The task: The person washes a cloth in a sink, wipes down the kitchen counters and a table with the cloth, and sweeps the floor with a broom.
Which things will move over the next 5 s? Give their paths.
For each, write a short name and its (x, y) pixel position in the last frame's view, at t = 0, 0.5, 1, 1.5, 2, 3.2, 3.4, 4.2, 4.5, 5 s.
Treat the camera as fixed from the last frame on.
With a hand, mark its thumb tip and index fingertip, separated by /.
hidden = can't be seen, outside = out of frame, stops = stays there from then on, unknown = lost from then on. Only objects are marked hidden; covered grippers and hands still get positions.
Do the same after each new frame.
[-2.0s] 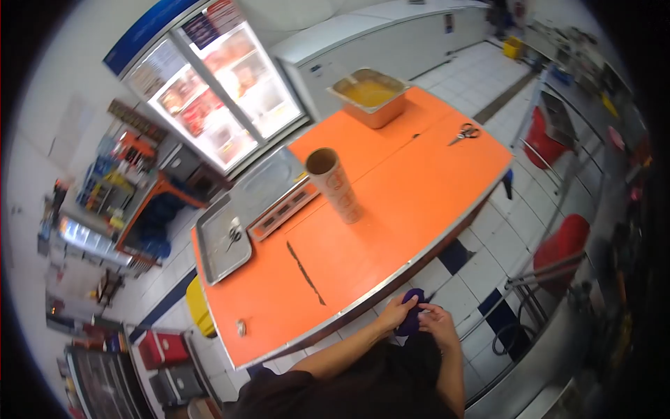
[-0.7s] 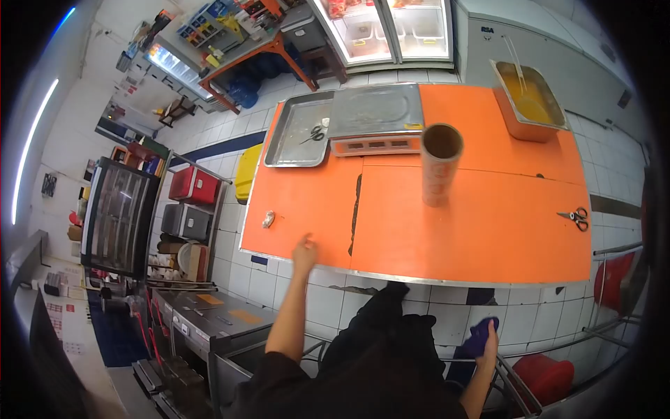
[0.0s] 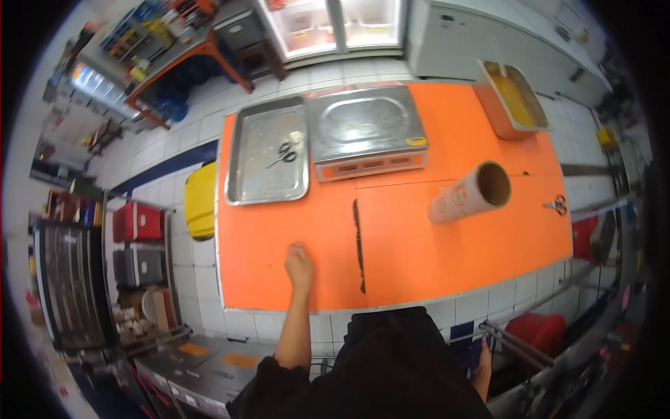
purple cloth: (470, 352) (461, 330) (363, 301) (245, 291) (464, 287) (556, 262) (468, 262) (526, 229) (491, 204) (417, 111)
crumpled white paper scrap: (297, 247) (347, 262) (410, 277) (495, 210) (601, 236) hidden hidden hidden hidden hidden
printed roll of cling film: (469, 193) (469, 193) (469, 193) (461, 199) (553, 202) (591, 296) (575, 297) (550, 322) (546, 320) (540, 318)
left hand: (302, 248)/(303, 248) (485, 293)/(484, 279) (348, 298)/(349, 286) (235, 266)/(221, 263) (487, 277)/(489, 261) (551, 261)/(551, 252) (464, 276)/(456, 258) (522, 236)/(523, 223) (493, 214)/(487, 203) (430, 104)/(418, 99)
right hand: (488, 337)/(478, 339) (485, 303)/(471, 292) (419, 274)/(412, 268) (477, 206)/(495, 177) (590, 220)/(591, 213) (608, 315)/(611, 310) (594, 310)/(594, 308) (571, 321)/(570, 331) (565, 323)/(558, 334) (556, 327)/(568, 320)

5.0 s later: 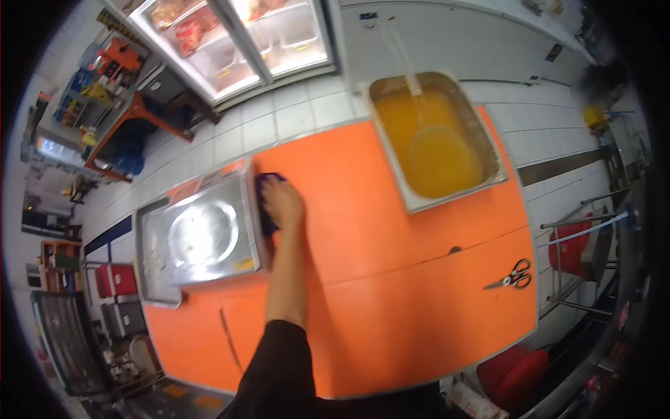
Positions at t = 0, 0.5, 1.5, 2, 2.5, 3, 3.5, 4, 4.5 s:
purple cloth: (269, 199) (356, 170) (356, 286) (498, 178) (511, 158) (360, 291) (328, 349) (230, 358) (423, 293)
crumpled white paper scrap: hidden hidden hidden hidden hidden (583, 398) (338, 286) (279, 261) (526, 282)
printed roll of cling film: (476, 403) (473, 400) (470, 411) (469, 415) (476, 409) (583, 353) (332, 239) (250, 196) (278, 218)
large black-handled kitchen scissors: (511, 279) (511, 279) (511, 279) (511, 279) (511, 279) (511, 279) (511, 279) (511, 279) (525, 278)
left hand: (286, 182)/(272, 177) (382, 188)/(390, 171) (393, 280)/(364, 267) (515, 191)/(508, 171) (521, 176)/(520, 161) (383, 311)/(363, 285) (365, 370)/(349, 350) (248, 348)/(224, 348) (452, 302)/(440, 280)
right hand: (496, 414)/(511, 410) (502, 413)/(519, 407) (491, 417)/outside outside outside (585, 385)/(593, 381) (307, 298)/(332, 271) (268, 281)/(274, 224) (529, 290)/(528, 279)

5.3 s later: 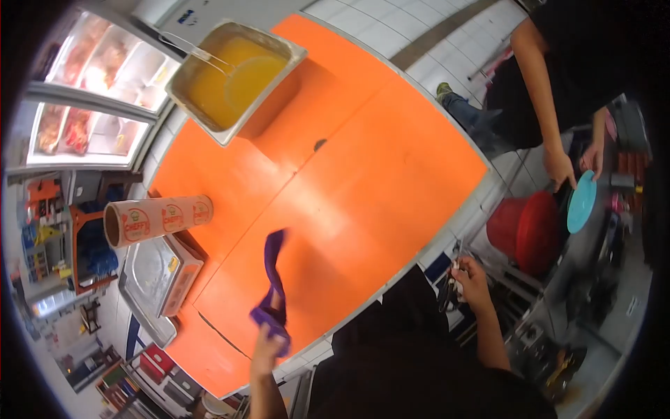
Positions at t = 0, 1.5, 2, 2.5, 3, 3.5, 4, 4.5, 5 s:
purple cloth: (273, 299) (405, 247) (332, 275) (428, 117) (287, 282) (311, 191) (347, 58) (349, 94) (363, 138)
crumpled white paper scrap: (456, 266) hidden hidden (479, 281) hidden hidden hidden hidden hidden
large black-handled kitchen scissors: (454, 275) (468, 295) (458, 297) (474, 297) (458, 299) (457, 288) (470, 255) (464, 263) (464, 274)
left hand: (288, 334)/(278, 296) (431, 266)/(414, 253) (346, 266)/(322, 261) (443, 101)/(423, 84) (283, 298)/(251, 284) (339, 185)/(309, 175) (370, 52)/(342, 42) (354, 98)/(335, 90) (378, 157)/(370, 137)
right hand: (454, 271)/(455, 262) (467, 284)/(466, 280) (459, 293)/(459, 289) (479, 282)/(479, 281) (464, 286)/(464, 285) (457, 282)/(460, 278) (469, 250)/(473, 245) (464, 259)/(468, 254) (463, 263)/(465, 259)

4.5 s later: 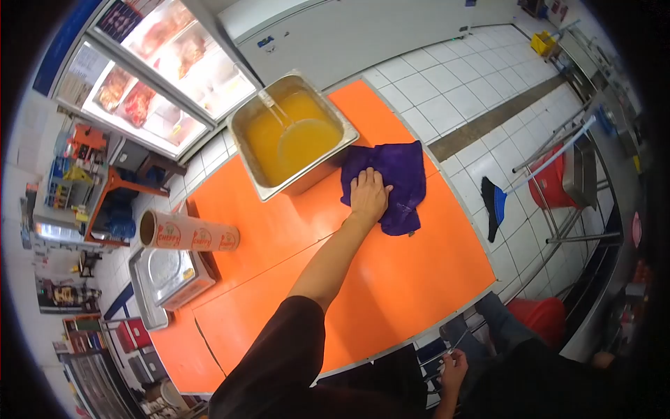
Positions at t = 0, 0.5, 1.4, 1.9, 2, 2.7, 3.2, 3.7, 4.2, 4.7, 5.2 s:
purple cloth: (387, 183) (388, 229) (443, 269) (253, 364) (232, 370) (183, 393) outside outside (191, 416) (210, 359) (199, 341)
crumpled white paper scrap: hidden hidden (481, 339) (393, 314) hidden hidden hidden hidden hidden hidden hidden
large black-handled kitchen scissors: (445, 359) (444, 367) (477, 351) (409, 315) (388, 324) (327, 397) (159, 348) (162, 273) stops
left hand: (390, 188)/(376, 175) (394, 251)/(392, 231) (460, 311)/(457, 276) (272, 381)/(248, 366) (245, 381)/(224, 370) (185, 393)/(188, 400) outside outside (179, 416)/(187, 414) (193, 407)/(198, 401) outside
right hand: (446, 356)/(451, 353) (445, 358)/(449, 355) (479, 342)/(479, 335) (390, 316)/(391, 305) (364, 329)/(366, 317) (302, 401)/(306, 393) (143, 352)/(148, 348) (148, 280)/(149, 270) (142, 289)/(153, 286) (199, 363)/(203, 351) (196, 354)/(195, 343)

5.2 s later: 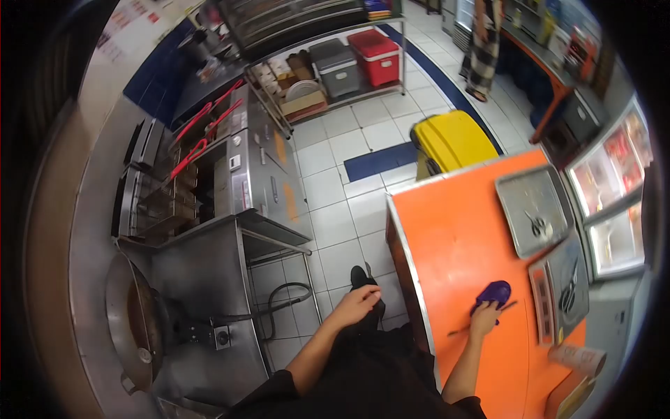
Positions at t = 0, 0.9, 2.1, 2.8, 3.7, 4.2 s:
purple cloth: (492, 299) (458, 270) stops
crumpled white paper scrap: hidden (451, 171) hidden (437, 118) hidden hidden
left hand: (379, 294)/(379, 289) (361, 127)/(369, 132) (411, 48)/(408, 51) (413, 52)/(408, 55) (501, 73)/(494, 74) (549, 103)/(541, 102)
right hand: (486, 302)/(497, 301) (467, 151)/(462, 160) (361, 151)/(361, 154) (442, 116)/(437, 128) (483, 97)/(472, 99) (562, 133)/(556, 142)

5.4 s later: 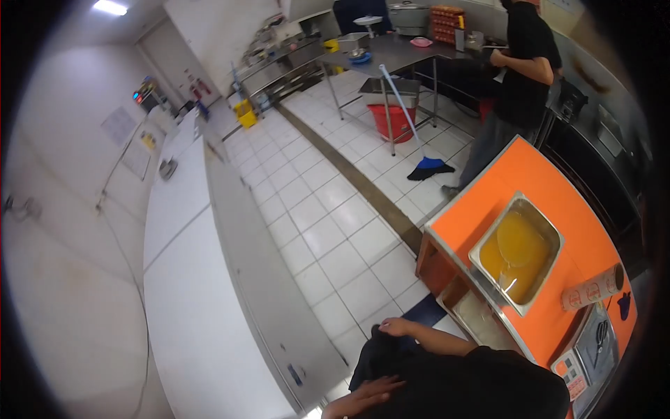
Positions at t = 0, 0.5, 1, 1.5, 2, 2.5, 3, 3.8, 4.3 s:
blue broom with black bristles: (429, 169) (429, 169) (429, 169) (400, 101) (402, 105) (348, 91) (316, 86) (309, 79) (298, 63)
left hand: (384, 402)/(396, 383) (347, 201)/(364, 205) (318, 114)/(338, 119) (340, 91)/(345, 93) (337, 83)/(340, 89) (330, 92)/(330, 92) (293, 95)/(292, 95) (296, 89)/(297, 90) (296, 73)/(296, 74)
right hand: (378, 330)/(382, 327) (362, 221)/(364, 224) (389, 181)/(392, 188) (389, 96)/(394, 99) (389, 100)/(394, 103) (334, 109)/(338, 109) (354, 97)/(360, 98) (344, 83)/(347, 86) (322, 75)/(324, 77)

